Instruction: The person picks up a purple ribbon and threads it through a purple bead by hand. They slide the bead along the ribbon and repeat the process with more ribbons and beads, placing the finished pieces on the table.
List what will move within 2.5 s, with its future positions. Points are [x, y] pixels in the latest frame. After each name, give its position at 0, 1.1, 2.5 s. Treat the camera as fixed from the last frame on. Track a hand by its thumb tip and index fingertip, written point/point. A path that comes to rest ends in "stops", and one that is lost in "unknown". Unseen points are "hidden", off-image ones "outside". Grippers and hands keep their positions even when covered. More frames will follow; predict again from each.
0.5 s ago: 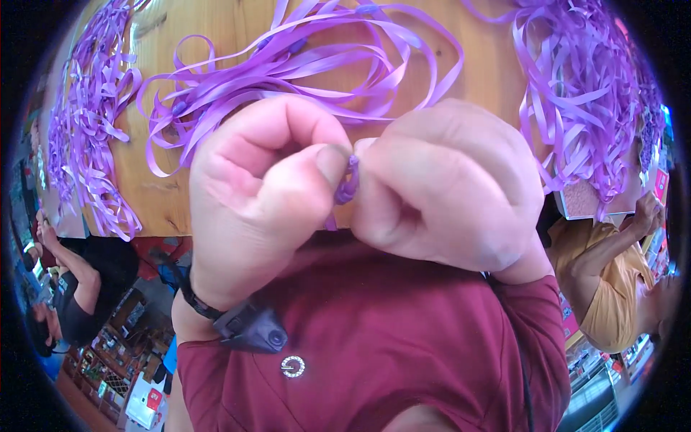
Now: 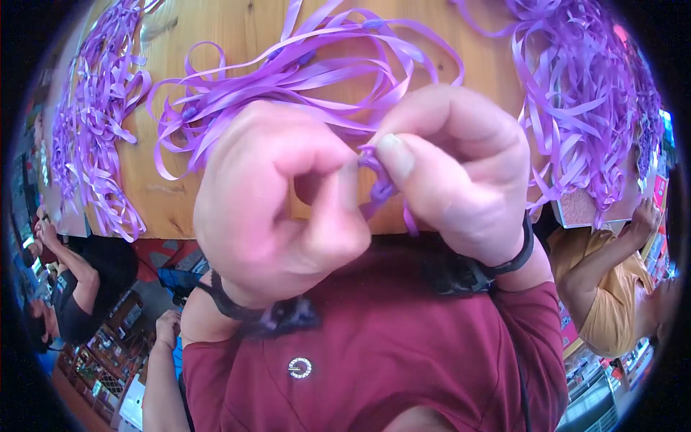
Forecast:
purple ribbon with bead: [377, 179] [350, 123] [291, 178]
left hand: [346, 168]/[336, 157] [302, 120]/[315, 97] [300, 200]/[295, 185]
right hand: [388, 154]/[382, 144] [365, 181]/[347, 141] [361, 175]/[332, 154]

